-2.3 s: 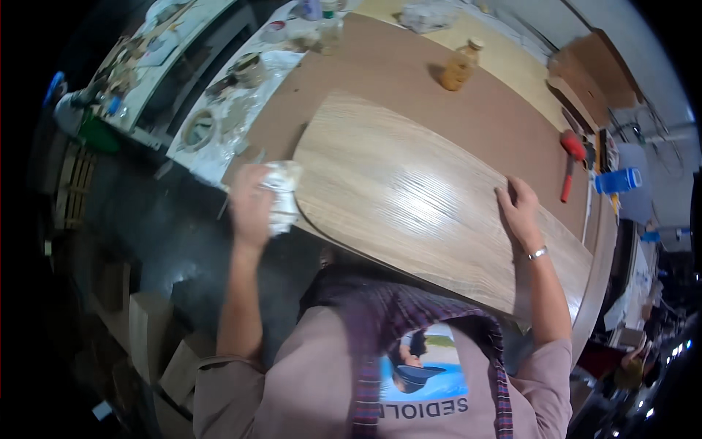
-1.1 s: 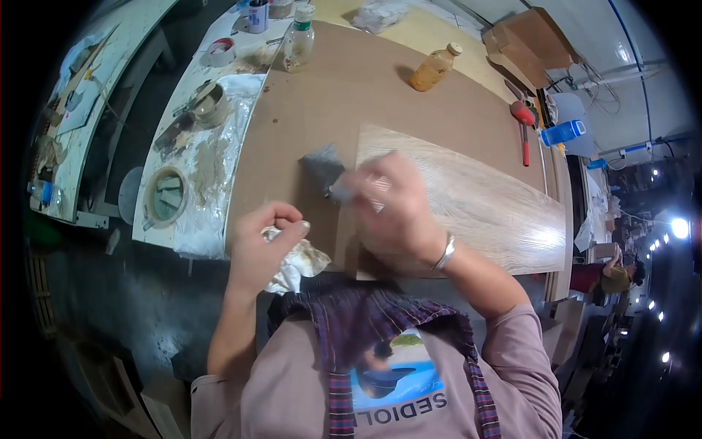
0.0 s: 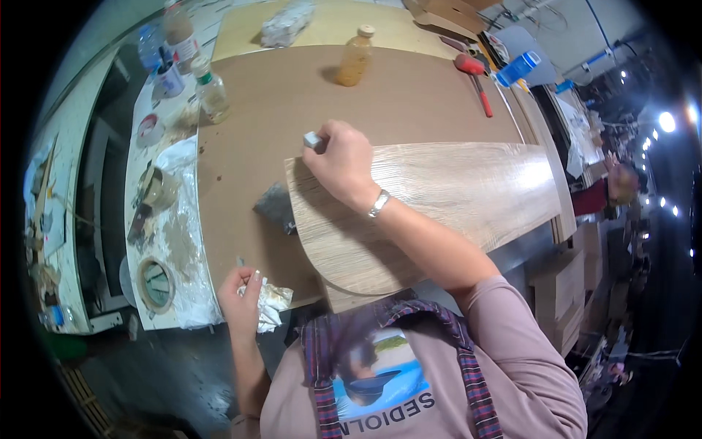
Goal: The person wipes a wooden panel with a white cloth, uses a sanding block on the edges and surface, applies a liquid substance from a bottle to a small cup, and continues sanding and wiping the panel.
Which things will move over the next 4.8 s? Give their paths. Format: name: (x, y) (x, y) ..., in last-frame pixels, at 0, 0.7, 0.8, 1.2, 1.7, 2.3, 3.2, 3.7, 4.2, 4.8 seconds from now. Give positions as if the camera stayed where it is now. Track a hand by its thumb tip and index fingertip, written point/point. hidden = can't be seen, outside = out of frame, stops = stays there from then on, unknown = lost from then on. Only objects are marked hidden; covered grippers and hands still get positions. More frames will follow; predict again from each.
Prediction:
white cloth: (270, 304) (257, 285) (285, 291) (472, 221) (494, 202) (505, 196) stops
small gray sanding block: (315, 140) (446, 130) (473, 131) (535, 140) (534, 139) (541, 137) (542, 143) (547, 160) (552, 187) (561, 220)
wooden panel with a rounded corner: (439, 203) (439, 203) (439, 203) (471, 193) (476, 196) (491, 190) (500, 188) (503, 184) (505, 182) (512, 188)
left hand: (255, 274)/(255, 277) (238, 252)/(239, 244) (261, 257)/(260, 248) (468, 201)/(462, 195) (493, 192)/(493, 186) (502, 185)/(505, 167) (509, 182)/(510, 165) stops
right hand: (318, 144)/(328, 143) (444, 131)/(450, 133) (471, 132)/(475, 135) (531, 140)/(533, 143) (532, 140)/(533, 142) (540, 138)/(541, 142) (541, 144)/(542, 147) (546, 159)/(545, 154) (551, 188)/(550, 183) (560, 220)/(561, 215)

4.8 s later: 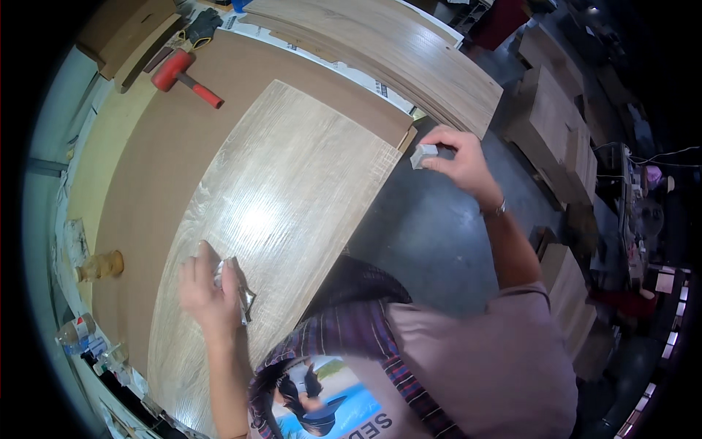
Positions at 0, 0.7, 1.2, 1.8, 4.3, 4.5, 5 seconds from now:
white cloth: (235, 290) (235, 287) (187, 340) (186, 411) (207, 421) (188, 410) (168, 406)
small gray sanding block: (423, 156) (412, 158) (357, 236) (290, 341) (182, 367) stops
wooden panel with a rounded corner: (269, 225) (275, 223) (247, 274) (219, 339) (268, 243) stops
left hand: (226, 263)/(206, 243) (225, 261)/(207, 241) (173, 320)/(161, 305) (168, 402)/(168, 399) (210, 421)/(203, 421) (182, 405)/(176, 403) (167, 404)/(162, 401)
right hand: (420, 159)/(417, 145) (397, 170)/(408, 159) (354, 242)/(359, 232) (285, 341)/(290, 337) (177, 367)/(175, 360) stops

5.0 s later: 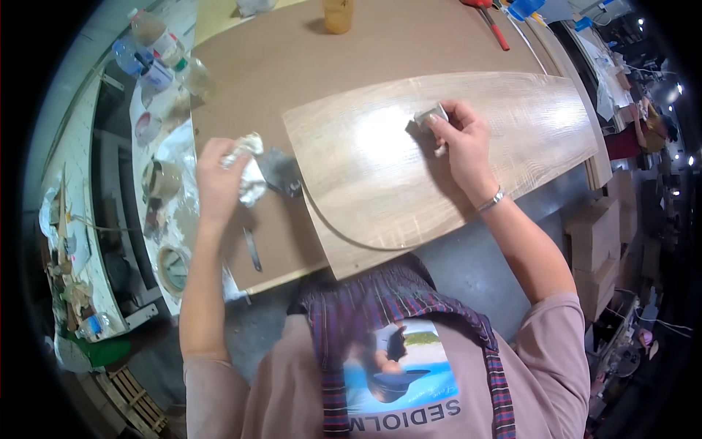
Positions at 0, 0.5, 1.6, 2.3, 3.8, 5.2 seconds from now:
white cloth: (248, 168) (363, 102) (554, 78) (539, 80) (413, 70) (588, 120)
small gray sanding block: (431, 117) (421, 121) (567, 120) (572, 123) (574, 122) (598, 147)
left hand: (250, 164)/(246, 153) (359, 91)/(352, 81) (553, 72)/(551, 70) (538, 75)/(536, 71) (401, 49)/(394, 51) (581, 116)/(586, 113)
right hand: (428, 117)/(428, 113) (421, 121)/(421, 115) (568, 119)/(563, 115) (572, 124)/(569, 117) (576, 119)/(574, 114) (599, 153)/(598, 144)

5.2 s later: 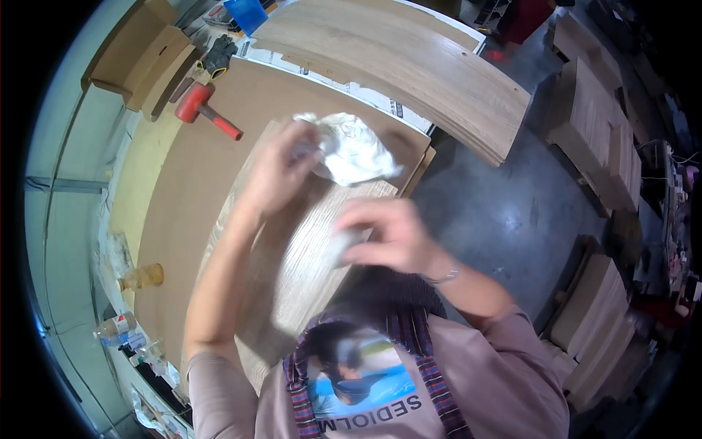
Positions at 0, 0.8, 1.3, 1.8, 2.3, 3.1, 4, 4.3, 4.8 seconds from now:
white cloth: (349, 148) (299, 115) (299, 155) (350, 248) (327, 302) (239, 352) (304, 315) (233, 403) (221, 418)
small gray sanding block: (344, 246) (312, 243) (414, 196) (359, 158) (339, 156) (341, 166) (346, 189) (303, 248) (300, 239)
left hand: (325, 167)/(331, 148) (283, 124)/(286, 114) (313, 185)/(319, 174) (324, 270)/(331, 242) (332, 323)/(330, 304) (289, 363)/(248, 360) (302, 349)/(294, 333) (260, 408)/(245, 405) (230, 426)/(220, 422)
right hand: (353, 256)/(346, 233) (312, 254)/(304, 238) (397, 211)/(379, 182) (356, 160)/(351, 150) (339, 160)/(334, 145) (338, 167)/(334, 160) (347, 182)/(338, 177) (299, 243)/(296, 242) (295, 237)/(295, 232)

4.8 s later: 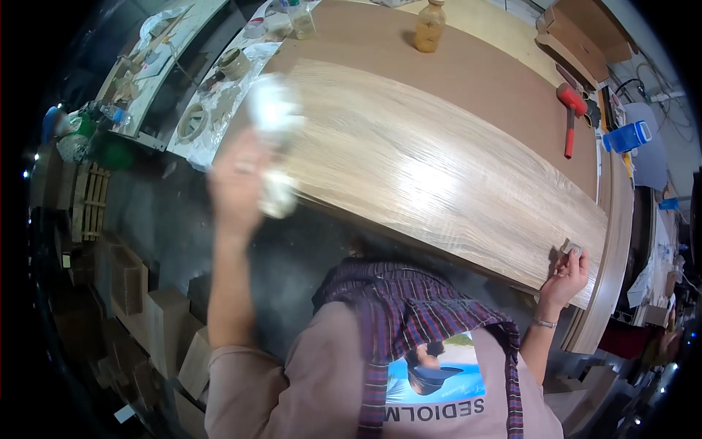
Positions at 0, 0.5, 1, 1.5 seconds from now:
white cloth: (274, 137) (269, 72) (527, 265) (577, 290)
small gray sanding block: (571, 249) (570, 254) (575, 263) (583, 355)
left hand: (265, 157)/(262, 134) (271, 69)/(268, 61) (503, 290)/(532, 274) (557, 299)/(575, 301)
right hand: (575, 247)/(575, 245) (573, 252)/(575, 251) (580, 266)/(582, 263) (587, 363)/(586, 357)

